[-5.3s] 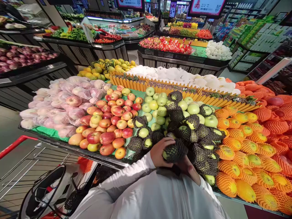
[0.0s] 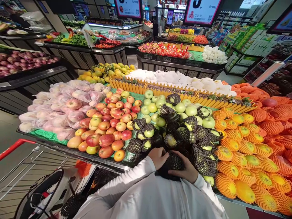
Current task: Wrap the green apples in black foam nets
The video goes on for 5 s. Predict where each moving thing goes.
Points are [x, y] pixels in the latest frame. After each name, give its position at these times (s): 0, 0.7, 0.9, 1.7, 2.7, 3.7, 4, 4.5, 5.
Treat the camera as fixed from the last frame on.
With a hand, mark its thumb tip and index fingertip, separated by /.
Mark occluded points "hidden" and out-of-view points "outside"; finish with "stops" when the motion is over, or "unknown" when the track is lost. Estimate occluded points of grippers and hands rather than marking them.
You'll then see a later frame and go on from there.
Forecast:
green apple: [171, 162] [179, 159] [172, 153] [158, 130] stops
green apple: [161, 122] [161, 122] [161, 122] [161, 120] [173, 150] [174, 159] [177, 162] [184, 159] [173, 153]
bunch of black foam nets: [169, 170] [177, 171] [180, 171] [189, 160] [172, 168] [175, 171] [172, 171] [173, 165] [177, 169]
black foam net: [172, 163] [174, 159] [169, 154] [158, 130] stops
left hand: [168, 152]/[169, 158] [174, 175]/[176, 144] [171, 163]/[170, 139] [165, 122]/[158, 117] [169, 147]/[173, 148] [174, 145]/[175, 155] [181, 154]/[178, 153] [175, 168]/[178, 146] [176, 168]/[178, 140]

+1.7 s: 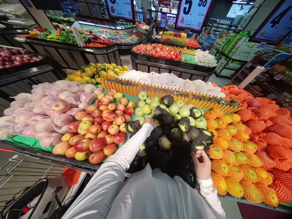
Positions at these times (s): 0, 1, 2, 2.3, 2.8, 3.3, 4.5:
green apple: [155, 122] [167, 151] [168, 160] [170, 163] [177, 160] [167, 154] [161, 127]
bunch of black foam nets: [182, 161] [166, 170] [169, 172] [166, 172] [168, 166] [170, 170] [179, 155]
left hand: [159, 124]/[153, 119] [163, 148]/[167, 149] [167, 147]/[169, 157] [174, 155]/[171, 154] [168, 169]/[171, 147] [170, 169]/[171, 142] [164, 134]/[161, 121]
right hand: [191, 151]/[194, 157] [168, 165]/[167, 164] [176, 162]/[171, 146] [165, 170]/[170, 150] [185, 161]/[175, 150] [182, 164]/[174, 144] [188, 154]/[188, 148]

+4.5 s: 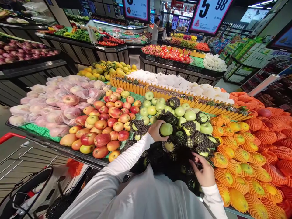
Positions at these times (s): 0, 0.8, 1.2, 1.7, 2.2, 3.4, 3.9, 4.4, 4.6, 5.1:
green apple: [146, 120] [150, 113] [152, 110] [165, 140] [174, 158] [174, 166] [176, 170] [160, 121] [151, 102] [154, 100]
bunch of black foam nets: [182, 159] [186, 164] [179, 169] [167, 168] [173, 172] [169, 175] [163, 170] [175, 160] [184, 160] [172, 166]
black foam net: hidden hidden hidden hidden hidden [175, 166] [175, 164] [159, 123] [152, 103] [154, 100]
left hand: [168, 136]/[166, 123] [150, 114]/[148, 106] [154, 116]/[151, 106] [157, 133]/[171, 135] [170, 151]/[176, 150] [177, 159]/[171, 154] [173, 154]/[173, 146] [163, 128]/[154, 112] [154, 107]/[145, 99] [153, 101]/[146, 99]
right hand: [191, 160]/[191, 153] [197, 160]/[199, 157] [185, 162]/[186, 163] [177, 165]/[177, 165] [184, 180]/[184, 171] [169, 173]/[176, 152] [179, 170]/[183, 147] [192, 156]/[191, 143] [198, 161]/[196, 151] [176, 173]/[173, 168]

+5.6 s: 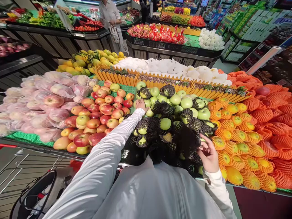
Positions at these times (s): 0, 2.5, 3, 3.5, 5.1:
green apple: [146, 104] [164, 170] [168, 154] [168, 157] [171, 157]
bunch of black foam nets: [189, 143] [174, 173] [172, 167] stops
black foam net: hidden [164, 166] [166, 153] [166, 155] [171, 157]
left hand: [149, 108]/[144, 101] [162, 156]/[161, 153] [162, 140]/[172, 142] [165, 149]/[172, 149] [168, 174]/[172, 142]
right hand: [196, 148]/[199, 135] [169, 153]/[170, 156] [175, 145]/[174, 144] [180, 149]/[178, 140] [175, 163]/[172, 142]

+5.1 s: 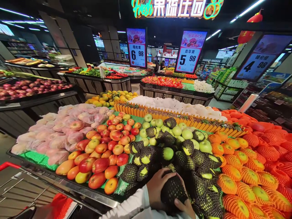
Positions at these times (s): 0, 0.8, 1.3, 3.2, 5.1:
green apple: [173, 192] [149, 121] [150, 124] stops
green apple: hidden hidden hidden [152, 142] [165, 210]
bunch of black foam nets: [176, 209] [166, 184] [158, 187] outside outside
black foam net: [173, 192] [149, 121] [150, 124] stops
left hand: [171, 217]/[174, 173] [153, 125]/[146, 118] [136, 129]/[131, 121] [155, 143]/[154, 139] [155, 196]/[161, 193]
right hand: [177, 197]/[175, 173] [184, 188]/[182, 171] [164, 197]/[159, 185] outside outside/[162, 194]

